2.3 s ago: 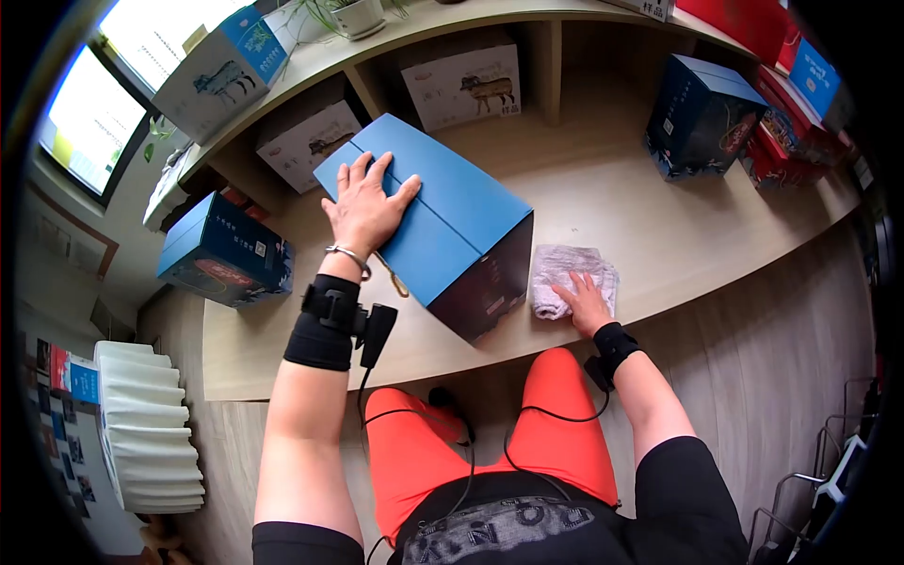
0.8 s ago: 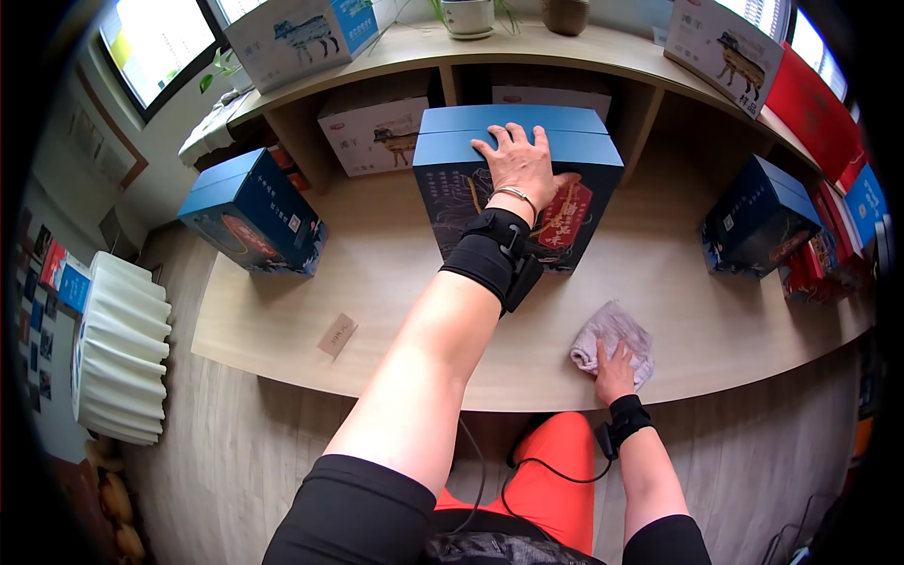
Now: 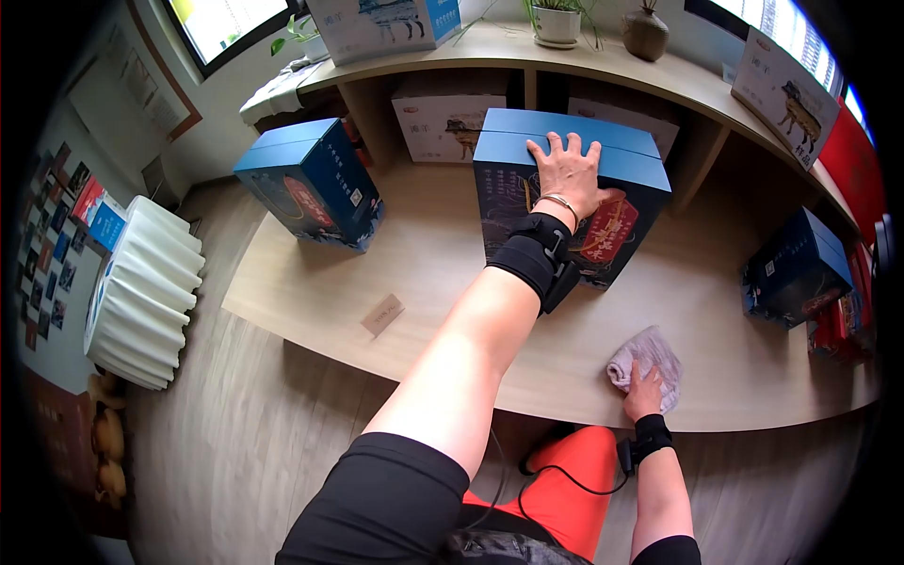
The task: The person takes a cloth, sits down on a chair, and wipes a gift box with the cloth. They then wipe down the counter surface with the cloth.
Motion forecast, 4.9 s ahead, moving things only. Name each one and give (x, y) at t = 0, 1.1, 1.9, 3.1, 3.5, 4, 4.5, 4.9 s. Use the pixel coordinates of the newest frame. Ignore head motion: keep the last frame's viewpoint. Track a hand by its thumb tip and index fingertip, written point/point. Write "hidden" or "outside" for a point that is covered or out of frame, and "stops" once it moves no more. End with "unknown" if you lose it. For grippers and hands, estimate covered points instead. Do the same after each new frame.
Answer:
pale pink cloth: (646, 367) (601, 353) (599, 350) (602, 355) (602, 354) (599, 352) (469, 338) (430, 265)
price tag card: (381, 314) (381, 314) (406, 216) (573, 121) stops
left hand: (618, 196)/(594, 144) (434, 243)/(433, 219) (391, 233)/(394, 225) (549, 124)/(547, 97) (546, 127)/(543, 95) (443, 180)/(443, 153) (369, 333)/(354, 315) (368, 328)/(352, 309)
right hand: (634, 392)/(636, 361) (588, 375)/(593, 347) (587, 377)/(590, 347) (584, 379)/(592, 349) (585, 377)/(592, 348) (587, 376)/(590, 345) (472, 365)/(450, 343) (433, 285)/(414, 268)

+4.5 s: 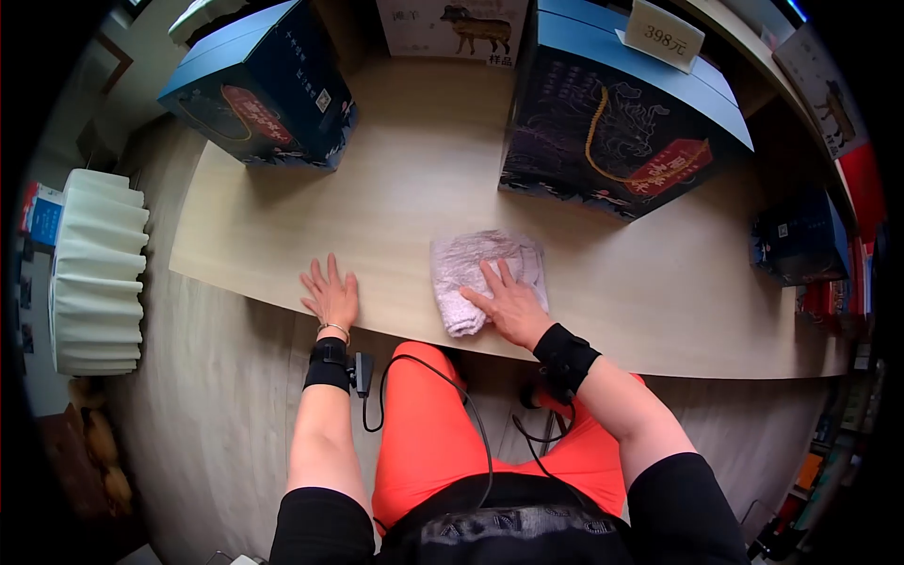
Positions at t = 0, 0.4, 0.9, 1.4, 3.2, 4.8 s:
pale pink cloth: (487, 280) (426, 183) (397, 173) (633, 275) hidden (476, 346)
right hand: (492, 312)/(464, 287) (430, 209)/(405, 188) (402, 196)/(378, 182) (632, 315)/(625, 276) unknown

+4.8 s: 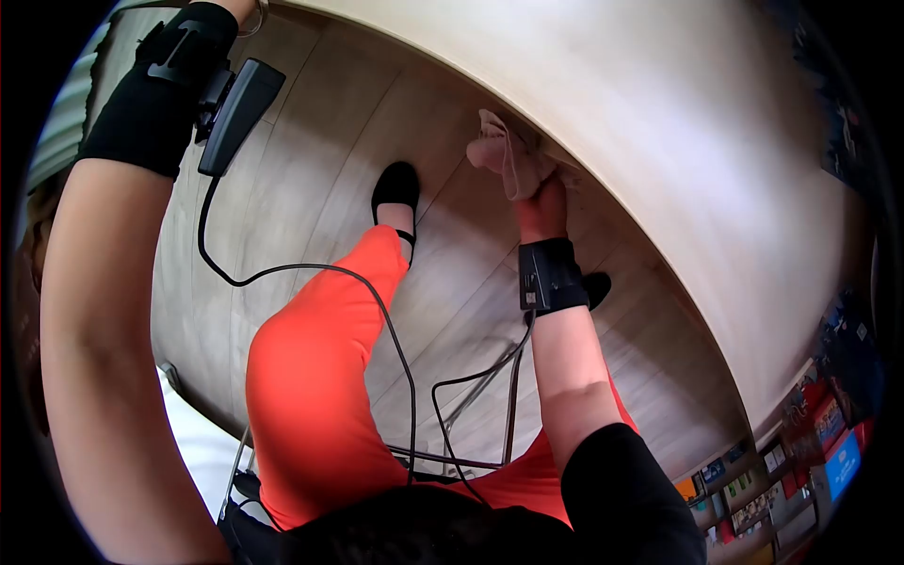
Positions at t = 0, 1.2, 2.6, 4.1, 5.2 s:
pale pink cloth: (514, 155) (693, 210) (776, 363) (715, 385) (694, 355)
right hand: (565, 146)/(536, 126) (662, 303)/(685, 224) (751, 360)/(778, 353) (707, 378)/(716, 382) (706, 358)/(710, 344)

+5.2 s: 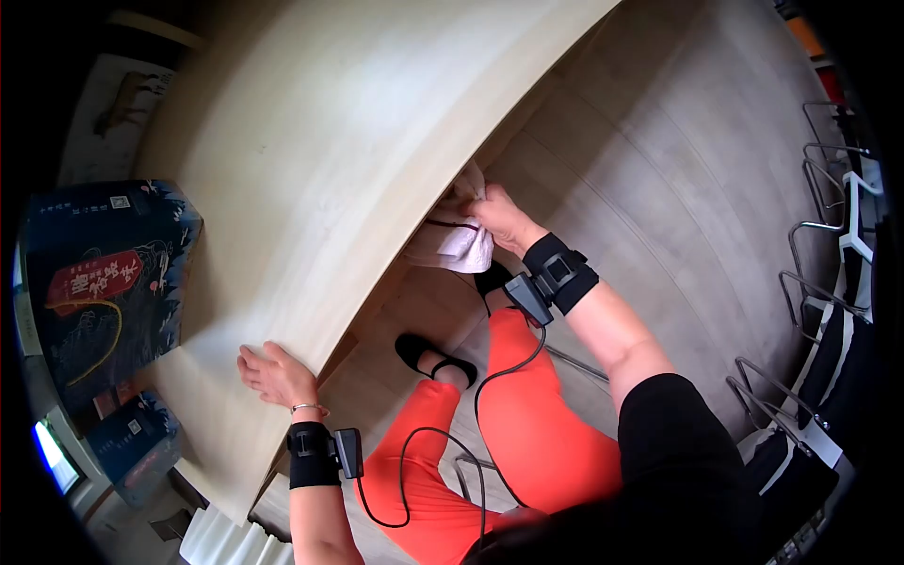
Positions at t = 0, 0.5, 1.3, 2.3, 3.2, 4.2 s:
pale pink cloth: (458, 229) (527, 147) (360, 99) (367, 149) (335, 77) (318, 149)
right hand: (458, 208)/(450, 194) (530, 143)/(530, 107) (380, 151)/(338, 123) (415, 183)/(361, 169) (350, 111)/(314, 88) (494, 257)/(491, 202)

